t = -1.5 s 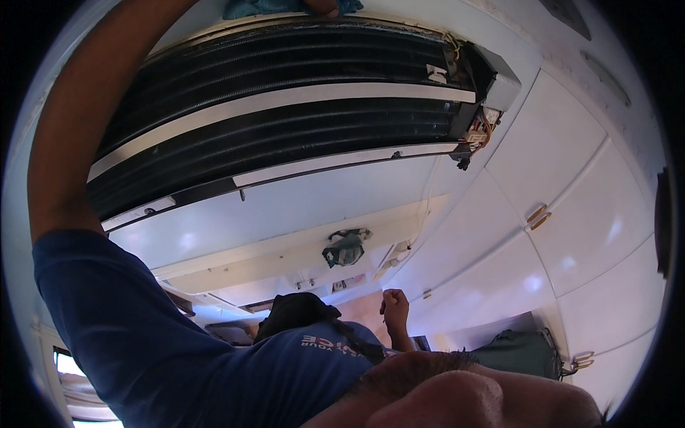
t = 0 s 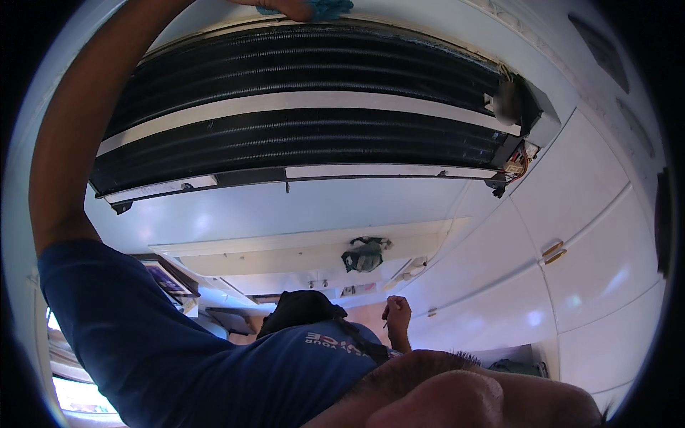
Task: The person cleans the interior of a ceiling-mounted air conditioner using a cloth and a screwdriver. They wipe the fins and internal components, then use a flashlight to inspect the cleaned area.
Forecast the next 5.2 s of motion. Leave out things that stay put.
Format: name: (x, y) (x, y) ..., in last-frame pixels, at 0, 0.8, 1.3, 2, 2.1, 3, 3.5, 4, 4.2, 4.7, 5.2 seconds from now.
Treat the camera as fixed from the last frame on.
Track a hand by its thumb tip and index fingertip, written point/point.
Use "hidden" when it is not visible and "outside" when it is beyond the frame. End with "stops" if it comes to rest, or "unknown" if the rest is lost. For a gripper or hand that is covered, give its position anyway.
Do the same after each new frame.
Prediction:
teal cleaning cloth: (316, 9) (271, 11) (221, 18) (192, 27) (174, 34) (92, 50) (115, 45) (81, 108) (98, 132) (155, 194) (176, 198)
left hand: (301, 16)/outside (229, 24)/(221, 2) (183, 34)/(169, 21) (137, 58)/(129, 43) (129, 61)/(117, 50) unknown
right hand: (390, 298)/(389, 300) (389, 299)/(388, 301) (385, 299)/(384, 301) (377, 293)/(377, 296) (377, 292)/(376, 295) (386, 294)/(384, 297) (392, 296)/(391, 298) (394, 296)/(394, 298) (390, 290)/(390, 293) (390, 295)/(389, 298) (400, 309)/(398, 311)

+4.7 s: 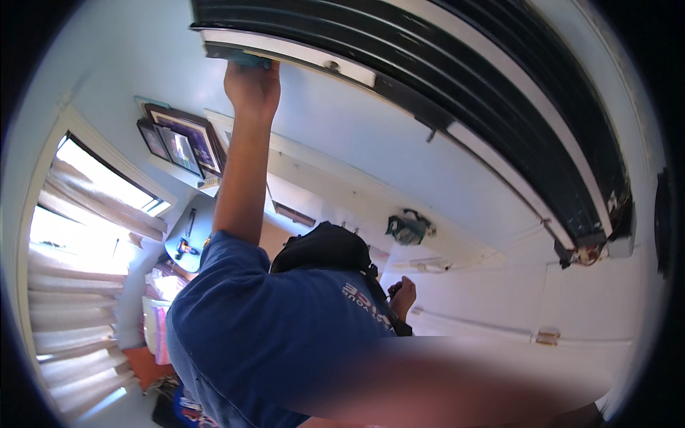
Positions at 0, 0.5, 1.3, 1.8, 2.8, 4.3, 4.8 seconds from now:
teal cleaning cloth: (250, 60) (278, 73) (336, 92) (333, 101) (414, 153) (348, 177) (333, 180)
small dark-handled screwdriver: (394, 290) (391, 304) (389, 302) (388, 304) (386, 310) (394, 317) (390, 208)
left hand: (235, 54)/(249, 37) (276, 58)/(256, 54) (315, 76)/(296, 63) (382, 88)/(338, 73) (457, 165)/(462, 142) (361, 182)/(360, 171) (323, 180)/(334, 176)
right hand: (405, 277)/(402, 278) (404, 294)/(401, 294) (404, 292)/(401, 293) (403, 295)/(400, 296) (402, 303)/(398, 303) (391, 317)/(406, 314) (392, 216)/(393, 203)

